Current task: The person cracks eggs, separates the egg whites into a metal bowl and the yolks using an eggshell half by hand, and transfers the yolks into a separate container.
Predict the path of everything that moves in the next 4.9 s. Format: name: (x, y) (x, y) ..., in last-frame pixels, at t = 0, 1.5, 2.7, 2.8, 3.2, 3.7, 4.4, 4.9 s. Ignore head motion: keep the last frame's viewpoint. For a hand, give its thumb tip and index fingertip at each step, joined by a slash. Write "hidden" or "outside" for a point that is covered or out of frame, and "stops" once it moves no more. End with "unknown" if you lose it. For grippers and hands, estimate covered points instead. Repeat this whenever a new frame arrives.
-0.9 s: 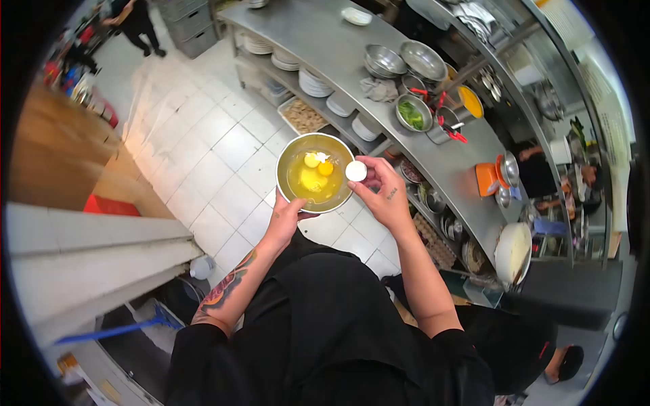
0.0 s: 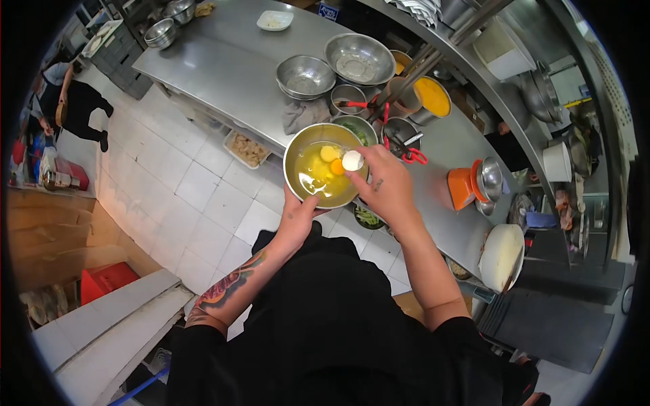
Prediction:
metal bowl of egg whites: (325, 165) (364, 138) (357, 130) (358, 131) (378, 128) (408, 127) (409, 128) (401, 131)
white eggshell half: (352, 160) (380, 139) (361, 121) (362, 121) (402, 109) (427, 108) (455, 108) (413, 125)
left hand: (317, 192)/(301, 166) (357, 157)/(337, 136) (354, 149)/(332, 131) (355, 151)/(333, 131) (370, 143)/(356, 124) (400, 141)/(386, 122) (401, 142)/(387, 123) (394, 146)/(382, 126)
right hand: (353, 170)/(361, 148) (387, 138)/(385, 131) (361, 129)/(368, 115) (361, 128)/(368, 115) (401, 116)/(406, 103) (438, 98)/(447, 88) (450, 112)/(454, 106) (415, 133)/(418, 119)

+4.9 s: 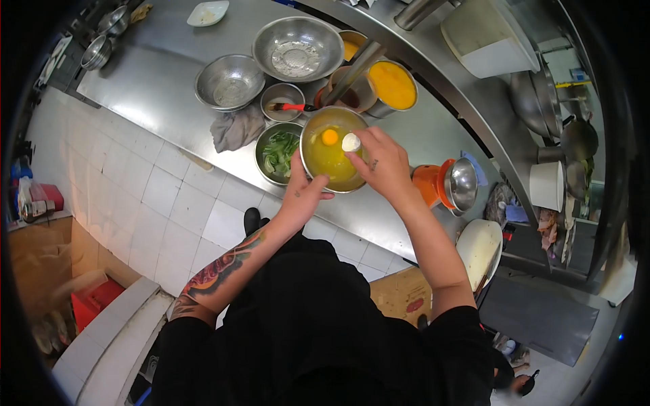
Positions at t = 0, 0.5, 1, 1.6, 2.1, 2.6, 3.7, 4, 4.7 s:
metal bowl of egg whites: (336, 149) (333, 153) (339, 156) (350, 146) (355, 139) (336, 153) (176, 247) (151, 280) (140, 324)
white eggshell half: (351, 142) (340, 142) (327, 142) (374, 108) hidden hidden (153, 243) (153, 227) (125, 330)
left hand: (325, 173)/(313, 144) (323, 179)/(304, 145) (326, 181)/(305, 147) (337, 165)/(324, 140) (343, 163)/(324, 135) (321, 177)/(307, 146) (172, 264)/(160, 243) (159, 295)/(149, 287) (148, 330)/(145, 328)
right hand: (354, 152)/(358, 133) (340, 151)/(345, 131) (329, 151)/(334, 130) (375, 116)/(378, 98) (385, 58)/(394, 56) (391, 58)/(398, 58) (156, 246)/(146, 229) (155, 233)/(149, 219) (127, 331)/(120, 326)

